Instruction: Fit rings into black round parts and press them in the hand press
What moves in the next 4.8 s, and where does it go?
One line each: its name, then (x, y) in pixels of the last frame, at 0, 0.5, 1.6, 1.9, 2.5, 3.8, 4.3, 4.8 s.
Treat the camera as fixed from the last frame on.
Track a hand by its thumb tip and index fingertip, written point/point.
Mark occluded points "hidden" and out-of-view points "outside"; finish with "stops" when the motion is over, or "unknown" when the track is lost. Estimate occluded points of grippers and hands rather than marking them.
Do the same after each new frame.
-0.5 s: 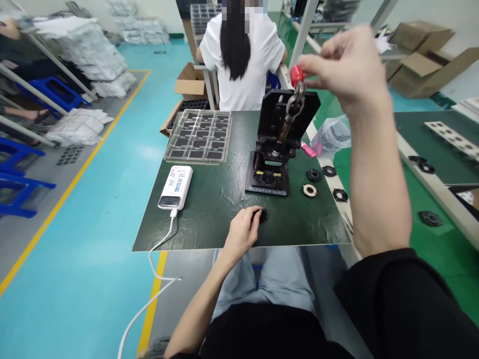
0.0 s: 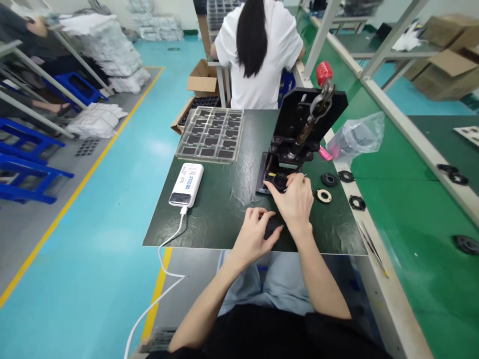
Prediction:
black round part: (280, 182) (280, 180) outside outside (476, 195) stops
thin white stick: (304, 179) (304, 172) hidden hidden (354, 220) (296, 176) (315, 180) (308, 219)
left hand: (279, 227)/(276, 216) (280, 232)/(279, 218) (283, 225)/(289, 214) (282, 227)/(289, 214) (279, 229)/(283, 212) (278, 230)/(281, 214) (278, 230)/(279, 213) (284, 235)/(281, 208)
right hand: (268, 182)/(286, 186) (267, 178)/(286, 175) outside outside (346, 215)/(326, 213) (287, 174)/(285, 177) (305, 176)/(303, 183) (298, 218)/(298, 225)

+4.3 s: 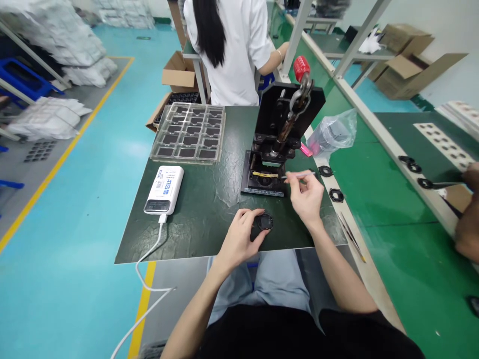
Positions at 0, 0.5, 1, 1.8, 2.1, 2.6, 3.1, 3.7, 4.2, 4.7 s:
thin white stick: (298, 177) (293, 216) (284, 219) (303, 204) (310, 198) (304, 209) (270, 215) (271, 216) (272, 216) hidden
right hand: (288, 174)/(287, 181) (284, 217)/(284, 224) (277, 217)/(276, 222) (266, 212)/(269, 222) (300, 195)/(291, 195) (297, 206)/(287, 203) (269, 212)/(269, 220) (270, 215)/(267, 220) (269, 214)/(268, 219) (262, 216)/(262, 225)

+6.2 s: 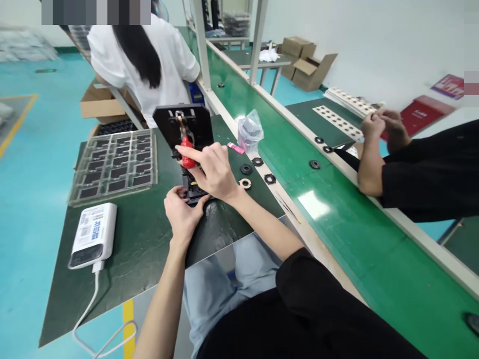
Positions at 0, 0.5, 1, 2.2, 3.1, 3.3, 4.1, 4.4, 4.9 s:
black round part: (195, 192) (201, 189) (201, 186) (297, 150) (324, 152) stops
black round part with cream ring: (245, 183) (245, 183) (245, 183) hidden (219, 212) (219, 220) (210, 229) stops
press lever with red grip: (187, 153) (176, 94) stops
thin white stick: hidden hidden hidden hidden hidden hidden (209, 182) (239, 206) (229, 206)
left hand: (206, 196)/(183, 188) (205, 196)/(184, 191) (196, 219)/(189, 210) (251, 190)/(251, 177) (216, 211)/(217, 204) (226, 221)/(221, 207) (215, 231)/(212, 214) (216, 231)/(213, 215) (215, 228)/(206, 214)
right hand: (179, 161)/(177, 148) (175, 16)/(189, 83) (187, 191)/(209, 183) (292, 152)/(298, 149) (301, 150)/(298, 156) (268, 167)/(263, 176) (204, 179)/(206, 188) (231, 206)/(235, 214) (223, 208)/(222, 209)

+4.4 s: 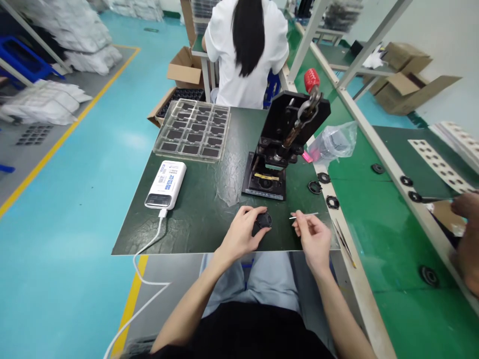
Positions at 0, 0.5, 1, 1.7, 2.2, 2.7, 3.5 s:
thin white stick: (303, 215) (291, 210) (279, 209) (290, 207) (299, 206) (283, 205) hidden
left hand: (265, 227)/(268, 210) (266, 223)/(262, 206) (267, 225)/(268, 210) (263, 225)/(263, 204) (272, 229)/(260, 203) stops
right hand: (296, 212)/(293, 220) (287, 209)/(280, 209) (271, 207)/(271, 215) (267, 209)/(270, 219) (293, 210)/(293, 200) (281, 203)/(275, 208) (267, 212)/(265, 220)

